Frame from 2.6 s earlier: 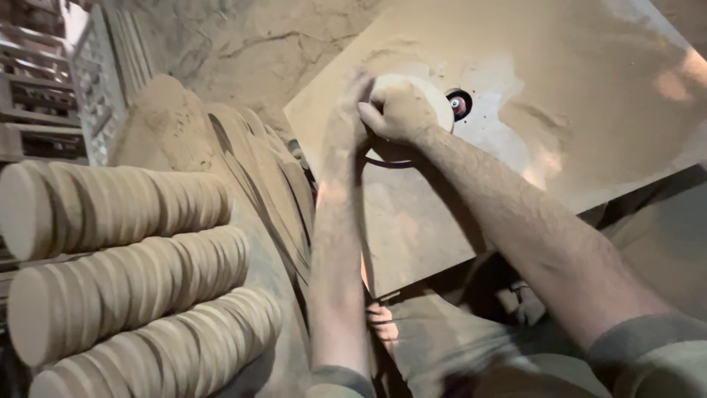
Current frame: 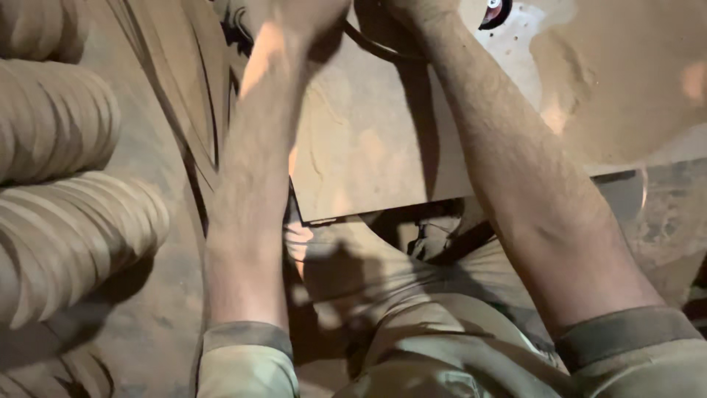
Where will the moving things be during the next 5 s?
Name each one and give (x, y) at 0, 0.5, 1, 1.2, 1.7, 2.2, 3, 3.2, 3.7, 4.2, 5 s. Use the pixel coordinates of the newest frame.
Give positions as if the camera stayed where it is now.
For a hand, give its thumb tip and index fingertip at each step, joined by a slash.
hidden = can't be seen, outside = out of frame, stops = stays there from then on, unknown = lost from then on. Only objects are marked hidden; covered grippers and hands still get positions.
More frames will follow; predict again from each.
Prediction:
oval wooden disc: (403, 17) (411, 34) (379, 100) (393, 187) (395, 229) (194, 394) (183, 328) (180, 302) stops
oval wooden disc: hidden hidden hidden outside outside outside outside outside (66, 337) outside outside
left hand: (376, 22)/(367, 10) (364, 19)/outside (437, 147)/(400, 99) (444, 240)/(416, 189) (380, 269)/(358, 227) (247, 363)/(223, 368) (207, 314)/(158, 328) (186, 319)/(129, 342) (114, 337)/(67, 358) outside (427, 281)/(407, 245)

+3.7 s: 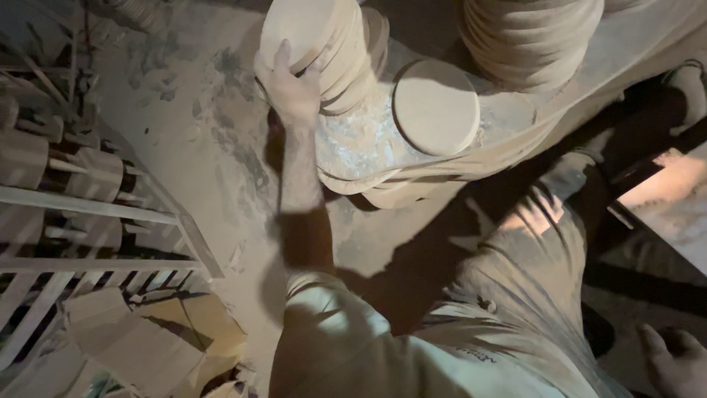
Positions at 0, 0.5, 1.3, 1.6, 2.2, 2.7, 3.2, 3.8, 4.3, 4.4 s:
oval wooden disc: (300, 28) (345, 91) outside outside outside outside outside outside outside outside
left hand: (316, 66)/(284, 42) (314, 125)/(291, 107) outside outside outside outside outside outside outside outside
right hand: (638, 315)/(649, 335) (626, 324)/(643, 324) outside outside outside outside outside outside outside outside

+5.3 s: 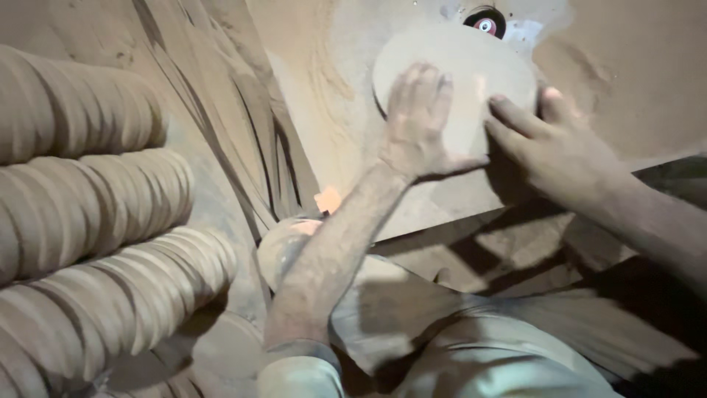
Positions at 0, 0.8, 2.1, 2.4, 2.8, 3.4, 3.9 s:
oval wooden disc: (455, 94) (466, 94) (446, 94) (461, 93) (454, 95) (441, 80) (435, 79)
left hand: (485, 155)/(446, 75) (437, 155)/(453, 65) (471, 142)/(432, 66) (465, 158)/(445, 63) (467, 151)/(437, 76) (471, 127)/(428, 65) (470, 106)/(425, 54)
right hand: (526, 158)/(492, 114) (513, 147)/(485, 102) (508, 137)/(476, 91) (509, 137)/(481, 94) (512, 125)/(484, 85) (493, 154)/(474, 103) (492, 151)/(478, 92)

